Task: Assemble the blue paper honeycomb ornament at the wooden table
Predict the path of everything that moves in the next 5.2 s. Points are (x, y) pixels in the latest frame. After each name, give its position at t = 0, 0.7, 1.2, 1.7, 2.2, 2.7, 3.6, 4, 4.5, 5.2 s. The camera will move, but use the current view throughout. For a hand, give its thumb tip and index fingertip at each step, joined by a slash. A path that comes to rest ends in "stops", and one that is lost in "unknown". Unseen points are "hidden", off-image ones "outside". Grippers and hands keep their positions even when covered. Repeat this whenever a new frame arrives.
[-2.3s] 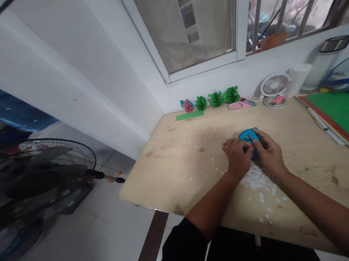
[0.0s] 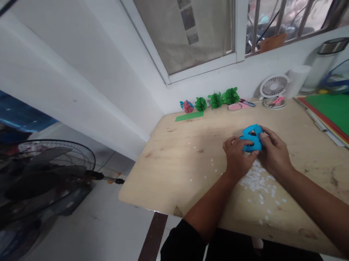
blue paper honeycomb ornament: (252, 138) (251, 138) (250, 139) (249, 141) (246, 145) (246, 146) (247, 148) (247, 148) (246, 147) (255, 139)
left hand: (257, 151)/(253, 145) (248, 146)/(248, 144) (241, 145)/(244, 142) (239, 144)/(245, 138) (237, 140)/(239, 138) (237, 141)/(240, 138) (241, 140)/(243, 142) (240, 141)/(242, 143) (237, 142)/(240, 142) (256, 151)/(258, 153)

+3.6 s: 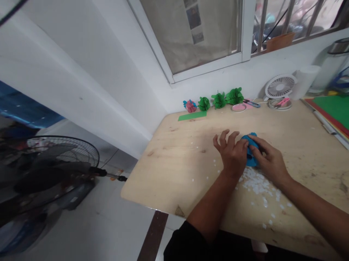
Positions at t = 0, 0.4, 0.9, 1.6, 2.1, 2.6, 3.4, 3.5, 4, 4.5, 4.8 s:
blue paper honeycomb ornament: (251, 149) (251, 150) (250, 149) (259, 140) (258, 141) stops
left hand: (245, 141)/(247, 143) (244, 142)/(246, 144) (241, 143)/(244, 143) (261, 153)/(263, 155) (258, 155)/(262, 156) (258, 150)/(258, 150) (258, 150)/(257, 152) (259, 151)/(258, 153) (261, 153)/(260, 156) (264, 154)/(261, 150) (259, 153)/(259, 150)
right hand: (249, 145)/(245, 138) (249, 147)/(245, 138) (249, 146)/(246, 138) (261, 135)/(262, 130) (260, 136)/(259, 130) (258, 138)/(258, 130) (258, 139)/(258, 131) (258, 138)/(259, 131) (262, 135)/(264, 130) stops

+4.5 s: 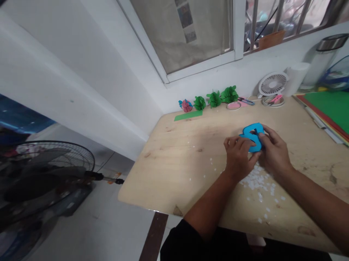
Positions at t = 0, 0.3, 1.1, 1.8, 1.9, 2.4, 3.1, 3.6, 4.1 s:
left hand: (259, 151)/(255, 146) (254, 150)/(253, 146) (245, 147)/(248, 144) (243, 147)/(246, 141) (243, 147)/(246, 140) (246, 147)/(246, 137) (246, 146)/(253, 137) stops
right hand: (256, 132)/(258, 126) (257, 131)/(257, 127) (256, 132)/(256, 127) (256, 134)/(257, 127) (256, 134)/(257, 128) (255, 134)/(256, 128) (253, 136)/(255, 128) stops

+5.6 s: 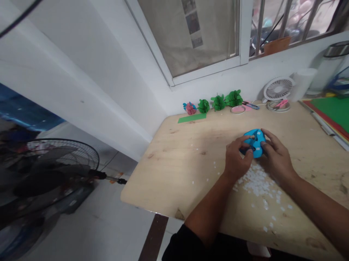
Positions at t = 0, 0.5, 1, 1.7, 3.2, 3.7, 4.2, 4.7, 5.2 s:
left hand: (251, 151)/(250, 138) (258, 153)/(254, 137) (257, 152)/(249, 137) (257, 152)/(251, 138) (255, 151)/(247, 150) (256, 151)/(248, 151) (256, 148)/(248, 150) (257, 147)/(248, 150) (255, 146)/(246, 148)
right hand: (258, 141)/(259, 131) (260, 141)/(259, 132) (258, 141)/(259, 133) (257, 141)/(258, 132) (256, 143)/(253, 140) (251, 143)/(253, 142) (253, 141)/(253, 141) (254, 141)/(253, 141) (251, 144)/(252, 144)

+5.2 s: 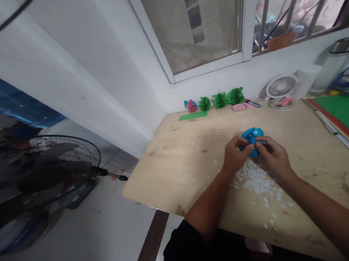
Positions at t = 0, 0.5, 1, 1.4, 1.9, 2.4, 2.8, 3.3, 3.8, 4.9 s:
blue paper honeycomb ornament: (253, 141) (253, 141) (254, 142) (254, 142) (252, 142) (249, 143) stops
left hand: (256, 144)/(248, 146) (255, 143)/(247, 145) (255, 140)/(247, 144) (255, 142)/(247, 145) (255, 146)/(245, 136) (240, 144)/(242, 135) (244, 141)/(245, 141) stops
right hand: (252, 142)/(253, 142) (252, 143)/(255, 145) (253, 143)/(256, 144) (254, 143)/(257, 144) (254, 143)/(251, 144) (253, 147)/(247, 145) (252, 149)/(245, 148) (251, 150)/(244, 151) stops

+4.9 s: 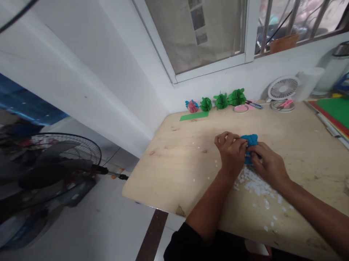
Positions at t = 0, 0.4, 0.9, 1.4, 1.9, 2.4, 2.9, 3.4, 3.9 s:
blue paper honeycomb ornament: (249, 147) (248, 148) (251, 145) (257, 139) (256, 139) (255, 141) (260, 138) (258, 138) (256, 138)
left hand: (245, 141)/(246, 143) (243, 142)/(245, 145) (244, 143)/(246, 144) (255, 149)/(258, 151) (256, 149)/(256, 149) (253, 149)/(253, 151) (258, 153)/(258, 154) (258, 149)/(256, 150) (257, 150)/(255, 145)
right hand: (252, 153)/(246, 153) (251, 154)/(246, 154) (256, 148)/(251, 147) (262, 144)/(258, 142) (260, 144)/(256, 143) (258, 145)/(253, 144) (263, 142)/(260, 140) (263, 142)/(258, 138) (258, 142)/(258, 130)

